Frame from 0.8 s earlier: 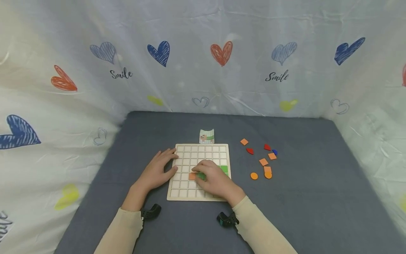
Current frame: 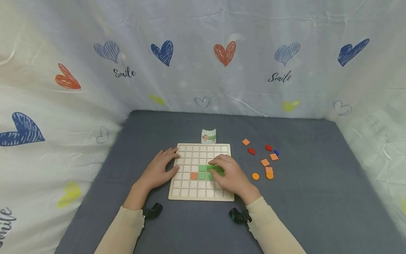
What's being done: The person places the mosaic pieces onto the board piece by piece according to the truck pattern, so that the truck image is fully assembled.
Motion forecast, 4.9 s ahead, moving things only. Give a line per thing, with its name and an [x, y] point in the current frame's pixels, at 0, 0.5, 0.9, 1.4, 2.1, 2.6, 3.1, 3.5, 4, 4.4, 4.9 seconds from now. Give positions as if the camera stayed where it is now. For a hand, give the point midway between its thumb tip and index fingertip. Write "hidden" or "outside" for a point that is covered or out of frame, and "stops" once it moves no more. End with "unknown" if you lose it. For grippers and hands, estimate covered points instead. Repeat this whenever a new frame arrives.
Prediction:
orange square tile: [265, 162] [265, 162] [265, 162] [265, 162] [265, 163] [265, 163] [266, 162] [265, 162] [255, 163] [244, 165] [233, 166]
right hand: [208, 168] [229, 161] [248, 159] [261, 162] [263, 164] [264, 164] [265, 163] [264, 163] [254, 163] [242, 165] [230, 166]

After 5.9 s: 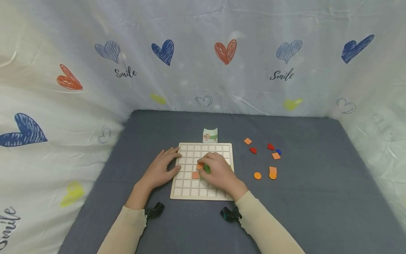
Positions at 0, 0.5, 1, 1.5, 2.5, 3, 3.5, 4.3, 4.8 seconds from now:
right hand: [197, 167] [193, 167] [193, 168] [193, 168] [206, 161] [227, 155] [254, 150] [273, 156] [270, 154]

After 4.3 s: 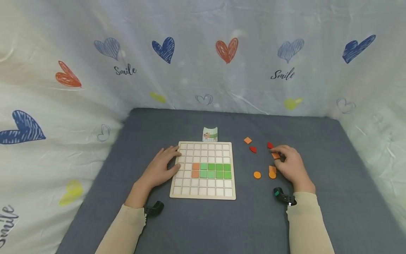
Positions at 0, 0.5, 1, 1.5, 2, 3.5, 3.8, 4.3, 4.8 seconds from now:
orange square tile: [276, 156] [274, 155] [274, 156] [273, 154] [267, 153] [215, 157] [205, 158] [197, 159] [196, 160]
right hand: [273, 155] [270, 154] [272, 156] [271, 155] [266, 154] [212, 156] [202, 158] [194, 159] [194, 160]

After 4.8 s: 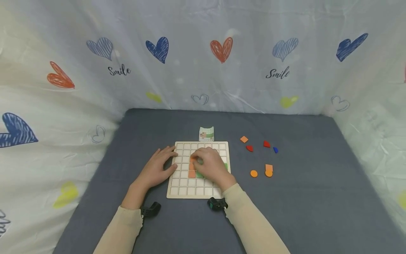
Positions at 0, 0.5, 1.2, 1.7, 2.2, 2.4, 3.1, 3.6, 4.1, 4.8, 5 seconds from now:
orange square tile: [244, 139] [244, 139] [244, 139] [244, 139] [244, 139] [244, 139] [244, 139] [243, 139] [242, 140] [229, 138] [219, 140]
right hand: [191, 160] [191, 160] [199, 151] [222, 139] [235, 138] [239, 137] [241, 139] [242, 140] [241, 141] [227, 138] [218, 140]

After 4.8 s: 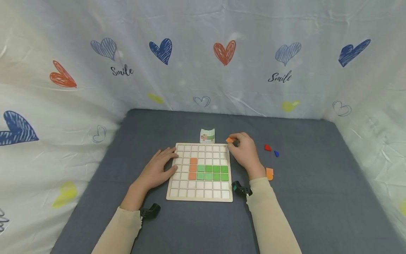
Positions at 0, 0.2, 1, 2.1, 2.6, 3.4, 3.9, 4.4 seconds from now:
orange square tile: [230, 140] [220, 142] [189, 164] [184, 176] stops
right hand: [228, 141] [218, 142] [186, 165] [182, 176] [182, 177] [186, 174] [205, 168] [248, 164]

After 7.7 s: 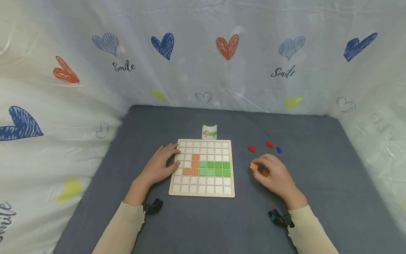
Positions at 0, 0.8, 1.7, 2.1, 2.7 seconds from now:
orange square tile: [254, 166] [229, 165] [191, 166] [181, 173] [178, 172]
right hand: [252, 168] [226, 166] [188, 171] [177, 173] [176, 173]

